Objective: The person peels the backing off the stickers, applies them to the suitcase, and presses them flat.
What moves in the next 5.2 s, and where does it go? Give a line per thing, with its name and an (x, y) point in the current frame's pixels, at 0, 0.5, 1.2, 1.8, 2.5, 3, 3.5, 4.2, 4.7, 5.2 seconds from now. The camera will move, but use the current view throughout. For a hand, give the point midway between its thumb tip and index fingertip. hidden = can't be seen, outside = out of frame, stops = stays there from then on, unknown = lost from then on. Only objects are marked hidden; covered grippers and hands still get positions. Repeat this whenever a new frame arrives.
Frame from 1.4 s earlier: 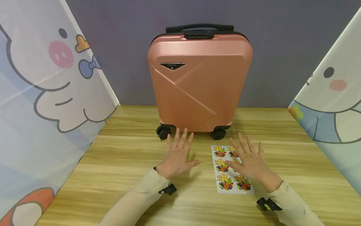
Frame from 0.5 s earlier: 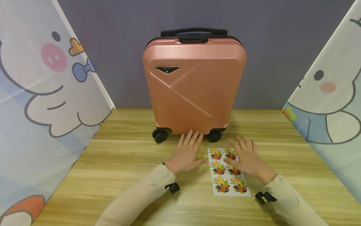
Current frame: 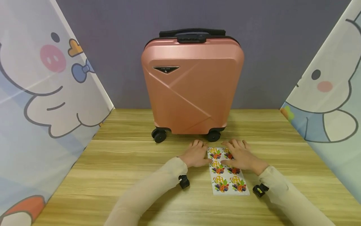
white sticker sheet: (227, 170) (226, 172) (222, 167) (225, 160) (226, 158) (226, 157) (224, 159) stops
round fruit sticker: (215, 153) (215, 154) (214, 146) (213, 143) (212, 143) (212, 143) (213, 144) (214, 144) (215, 143) (218, 142)
round fruit sticker: (229, 154) (228, 154) hidden hidden hidden hidden hidden (227, 144) hidden hidden
left hand: (212, 155) (213, 159) (214, 148) (210, 139) (208, 139) (208, 140) (207, 141) (207, 141) (205, 143) (202, 145)
right hand: (223, 154) (220, 154) (216, 145) (215, 140) (213, 141) (216, 142) (217, 140) (217, 140) (218, 140) (220, 138)

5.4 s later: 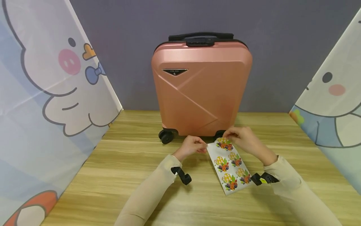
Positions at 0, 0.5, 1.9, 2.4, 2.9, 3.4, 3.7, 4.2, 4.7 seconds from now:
round fruit sticker: (225, 144) (223, 145) (220, 140) (219, 138) (216, 129) (217, 117) (218, 108) (220, 92) (220, 81)
left hand: (208, 148) (205, 151) (213, 142) (212, 140) (209, 130) (209, 119) (209, 111) (211, 97) (211, 86)
right hand: (227, 139) (227, 139) (224, 135) (223, 133) (222, 123) (223, 109) (227, 97) (231, 81) (230, 69)

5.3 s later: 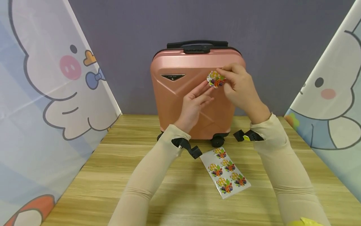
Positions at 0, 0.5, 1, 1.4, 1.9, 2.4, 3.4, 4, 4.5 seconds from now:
left hand: (210, 86) (209, 87) (206, 87) (204, 88) (202, 92) (200, 97) (205, 120) (207, 137) (210, 147)
right hand: (224, 71) (225, 71) (225, 69) (225, 58) (219, 68) (216, 77) (220, 112) (224, 136) (226, 147)

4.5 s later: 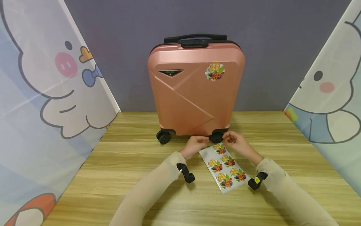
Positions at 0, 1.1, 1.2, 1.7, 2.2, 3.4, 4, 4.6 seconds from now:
right hand: (225, 143) (220, 145) (218, 146) (217, 143) (217, 144) (219, 141) (222, 139) (223, 140)

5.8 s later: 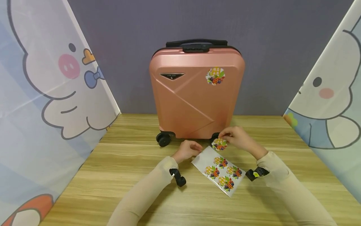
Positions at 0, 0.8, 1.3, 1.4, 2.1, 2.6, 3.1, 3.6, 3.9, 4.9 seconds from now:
round fruit sticker: (219, 144) (216, 143) (214, 135) (214, 133) (214, 119) (217, 110) (220, 103) (221, 98) (221, 96) (221, 93)
left hand: (202, 153) (211, 148) (208, 138) (208, 136) (208, 121) (211, 114) (214, 108) (215, 104) stops
right hand: (223, 139) (219, 138) (218, 129) (218, 127) (222, 112) (226, 100) (232, 90) (235, 87) stops

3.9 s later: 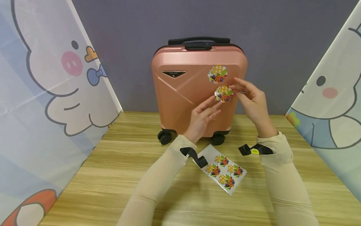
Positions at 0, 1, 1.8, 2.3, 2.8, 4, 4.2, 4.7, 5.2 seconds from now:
left hand: (216, 101) (215, 100) (212, 99) (210, 103) (205, 110) (206, 141) (206, 149) (208, 162) (210, 162)
right hand: (237, 83) (238, 85) (229, 81) (224, 89) (223, 95) (219, 129) (219, 135) (220, 146) (218, 150)

